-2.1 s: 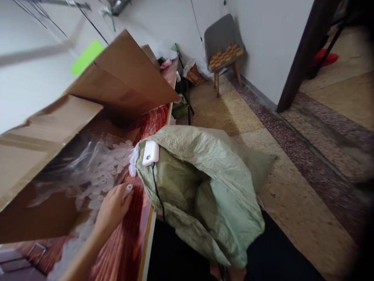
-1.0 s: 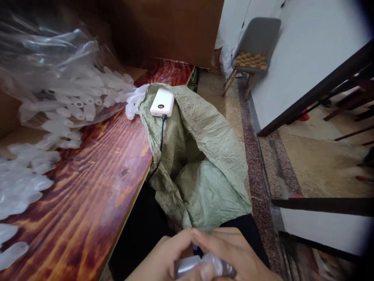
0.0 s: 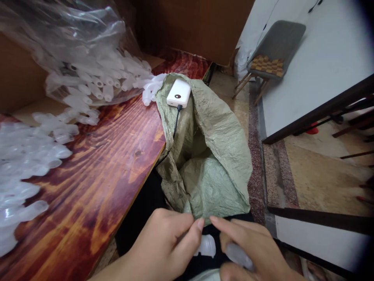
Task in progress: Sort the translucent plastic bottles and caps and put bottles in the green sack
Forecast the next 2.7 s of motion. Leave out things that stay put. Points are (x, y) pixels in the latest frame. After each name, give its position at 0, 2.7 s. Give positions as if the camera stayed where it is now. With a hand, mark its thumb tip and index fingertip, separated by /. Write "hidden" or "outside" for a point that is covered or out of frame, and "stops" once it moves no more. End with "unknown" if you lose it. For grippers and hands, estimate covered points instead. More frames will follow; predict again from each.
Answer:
translucent plastic bottle: (205, 246) (122, 116)
handful of translucent caps: (240, 256) (238, 217)
left hand: (204, 224)/(184, 249) (126, 122)/(121, 109)
right hand: (220, 276)/(209, 228) (227, 213)/(217, 202)

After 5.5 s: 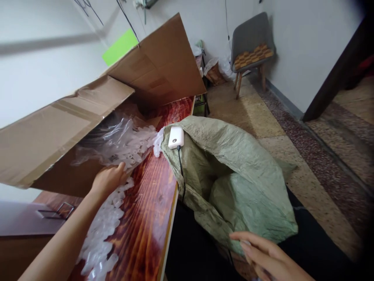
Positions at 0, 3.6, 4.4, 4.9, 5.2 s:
handful of translucent caps: (248, 246) hidden (245, 241) (202, 209) (205, 234)
pair of translucent plastic bottles: hidden hidden (161, 176) (182, 210) (192, 228)
left hand: (127, 171)/(124, 171) (142, 168)/(141, 162) (166, 179)/(158, 177) (195, 219)/(179, 205) (213, 255)/(198, 225)

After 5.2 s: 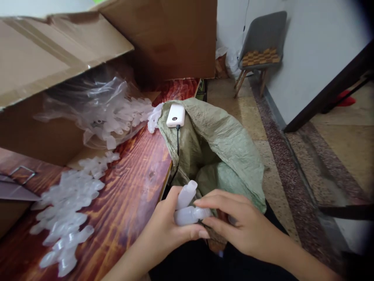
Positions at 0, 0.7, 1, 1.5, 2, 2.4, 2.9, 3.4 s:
handful of translucent caps: (202, 212) (207, 229) (204, 234) hidden hidden hidden (214, 196) (211, 223)
pair of translucent plastic bottles: (186, 205) (192, 214) (193, 216) (197, 220) (196, 218) (197, 206) (202, 212) (195, 229)
left hand: (209, 231)/(191, 204) (200, 207)/(195, 216) (200, 208)/(197, 221) (203, 214)/(201, 228) (195, 215)/(194, 223) (198, 212)/(198, 214) (201, 221)/(201, 222) (196, 206)/(196, 235)
right hand: (206, 221)/(194, 211) (202, 231)/(212, 238) (205, 239)/(206, 238) (228, 272)/(206, 230) (201, 249)/(212, 258) (207, 203)/(212, 202) (212, 198)/(214, 191) (221, 234)/(210, 221)

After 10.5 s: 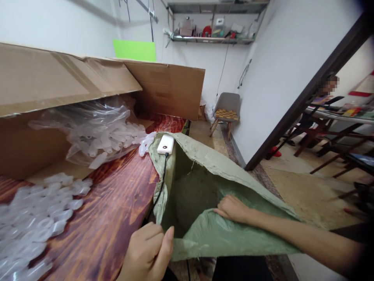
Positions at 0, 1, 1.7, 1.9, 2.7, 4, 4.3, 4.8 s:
green woven sack: (216, 199) (212, 200) (213, 194) (202, 193) (175, 170) stops
translucent plastic cap: hidden hidden hidden hidden hidden (108, 188) (96, 189) (111, 189)
left hand: (168, 229)/(161, 260) (168, 227)/(160, 254) (170, 228)/(161, 256) (171, 231)/(163, 257) (155, 213)/(152, 217) (104, 191)/(112, 196) (92, 187)/(104, 195) (108, 194)/(110, 201)
right hand: (217, 213)/(221, 211) (205, 209)/(215, 213) (203, 212)/(215, 217) (192, 199)/(199, 203) (88, 188)/(89, 188) (107, 178)/(117, 187) (91, 181)/(107, 186) (74, 201)/(78, 195)

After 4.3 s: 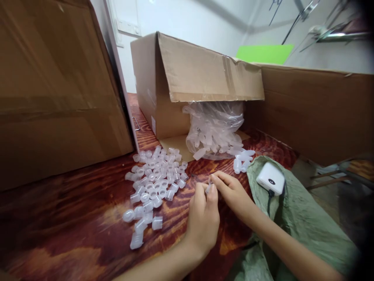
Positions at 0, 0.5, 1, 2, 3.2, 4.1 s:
translucent plastic cap: (209, 187) (223, 200) (209, 194) (222, 205) hidden hidden
translucent plastic cap: (183, 177) (183, 177) (210, 174) (234, 205) (247, 209) (253, 212)
left hand: (209, 185)/(213, 199) (217, 201)/(220, 213) (215, 192)/(216, 198) (231, 203)/(233, 209) unknown
right hand: (210, 178)/(214, 190) (183, 180)/(185, 175) (212, 173)/(206, 170) (232, 203)/(225, 200) (243, 206)/(237, 200) (246, 208)/(245, 195)

